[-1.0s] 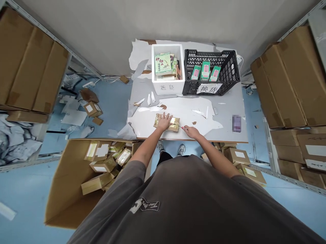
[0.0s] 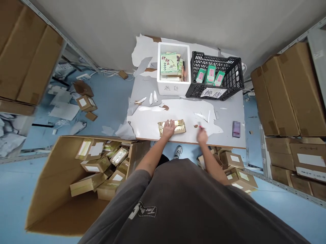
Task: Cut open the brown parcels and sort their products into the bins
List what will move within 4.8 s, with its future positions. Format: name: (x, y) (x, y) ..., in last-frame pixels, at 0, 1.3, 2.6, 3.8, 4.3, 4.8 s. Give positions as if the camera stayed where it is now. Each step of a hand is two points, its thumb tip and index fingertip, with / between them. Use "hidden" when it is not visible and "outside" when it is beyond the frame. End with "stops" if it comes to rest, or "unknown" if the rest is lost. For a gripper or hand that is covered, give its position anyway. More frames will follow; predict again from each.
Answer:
red and black utility knife: (200, 127) (188, 132) (185, 121) (185, 127) (190, 132) (192, 134)
left hand: (177, 127)/(175, 121) (169, 133)/(177, 130) (174, 135)/(175, 127) stops
right hand: (201, 129)/(202, 130) (180, 129)/(185, 131) (181, 117)/(181, 122) (183, 127)/(184, 127) (182, 129)/(184, 132) (183, 130)/(185, 132)

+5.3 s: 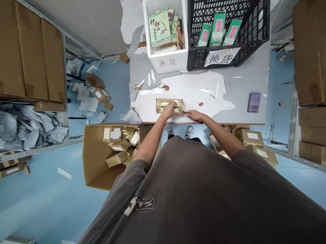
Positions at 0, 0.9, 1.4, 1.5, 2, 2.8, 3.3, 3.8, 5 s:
red and black utility knife: (193, 117) (188, 108) (189, 108) (188, 108) (187, 110) (183, 108) (185, 107) (202, 106) (206, 108)
left hand: (178, 113)/(177, 105) (174, 106)/(177, 99) (173, 105)/(175, 100) (173, 105)/(175, 100) (174, 105)/(176, 100) (174, 106)/(176, 101) (174, 106)/(176, 102) (173, 105)/(175, 101) (166, 104)/(168, 97)
right hand: (185, 115)/(187, 117) (180, 110)/(183, 110) (185, 107)/(185, 108) (188, 107)/(186, 110) (184, 110)/(186, 110) (182, 109)/(186, 108) (185, 108)/(188, 106) (200, 106)/(203, 106) (176, 103)/(182, 100)

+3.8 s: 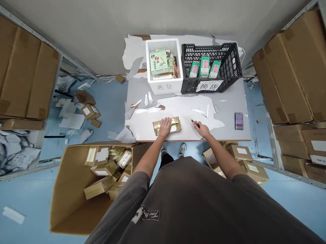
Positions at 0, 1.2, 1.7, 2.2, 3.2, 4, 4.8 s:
small brown taped parcel: (167, 126) (164, 125) (153, 127) (152, 127) (152, 127) (153, 125) (151, 124)
left hand: (170, 124)/(172, 120) (163, 123)/(165, 117) (143, 128)/(145, 123) (151, 139)/(150, 138) (153, 140)/(155, 140) (154, 142)/(155, 141) (154, 141)/(153, 136)
right hand: (195, 125)/(197, 125) (173, 122)/(178, 119) (155, 116)/(160, 111) (159, 125)/(165, 114) (157, 124)/(155, 119) (153, 120)/(152, 110) (148, 131)/(157, 121)

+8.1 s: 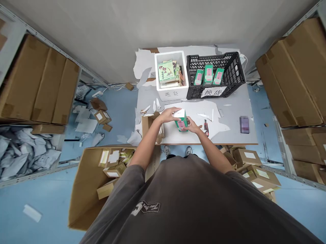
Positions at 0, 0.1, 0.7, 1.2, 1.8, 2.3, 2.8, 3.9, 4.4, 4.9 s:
green product box: (181, 121) (181, 121) (184, 125) (181, 125) (181, 124) (180, 124) (179, 124) (180, 125) (180, 125) (180, 128)
left hand: (180, 120)/(182, 110) (180, 120)/(182, 110) (186, 129)/(184, 118) (178, 127)/(184, 120) (179, 121)/(180, 117) (176, 123)/(181, 120) (177, 121)/(177, 119) (181, 130)/(182, 120) (180, 130)/(181, 120) unknown
right hand: (181, 128)/(182, 118) (181, 128)/(182, 118) (183, 129)/(186, 123) (180, 130)/(182, 118) (181, 128)/(181, 118) (178, 126)/(180, 119) (184, 123)/(185, 118) (180, 130)/(182, 125) (181, 129)/(181, 125) (184, 116)/(188, 110)

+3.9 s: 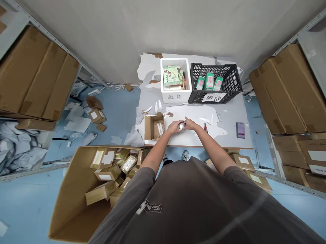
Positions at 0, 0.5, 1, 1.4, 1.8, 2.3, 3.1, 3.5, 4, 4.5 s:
light green tumbler: (181, 126) (182, 126) (186, 118) (192, 106) (193, 101) (195, 99) (195, 100) (194, 100) (190, 104) (192, 112)
right hand: (182, 131)/(183, 127) (182, 130)/(183, 126) (188, 117)/(192, 111) (193, 98)/(200, 93) (193, 111)/(196, 88) (191, 111)/(196, 89) (190, 117)/(197, 91) (190, 116)/(196, 93) (190, 118)/(194, 93) (189, 122)/(193, 101)

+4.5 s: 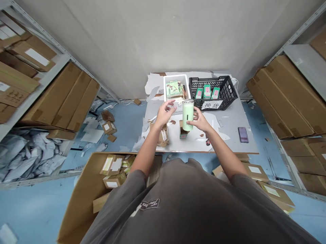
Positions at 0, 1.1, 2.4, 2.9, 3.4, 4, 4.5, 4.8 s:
light green tumbler: (188, 115) (184, 123) hidden hidden (183, 133) hidden hidden hidden
left hand: (177, 108)/(176, 100) (184, 120)/(183, 118) (183, 135)/(187, 131) (185, 138)/(189, 130) (179, 133)/(178, 128) (181, 134)/(183, 129) (180, 136)/(183, 132) (181, 138)/(182, 129)
right hand: (186, 123)/(189, 106) (186, 132)/(188, 126) (186, 129)/(189, 131) unknown

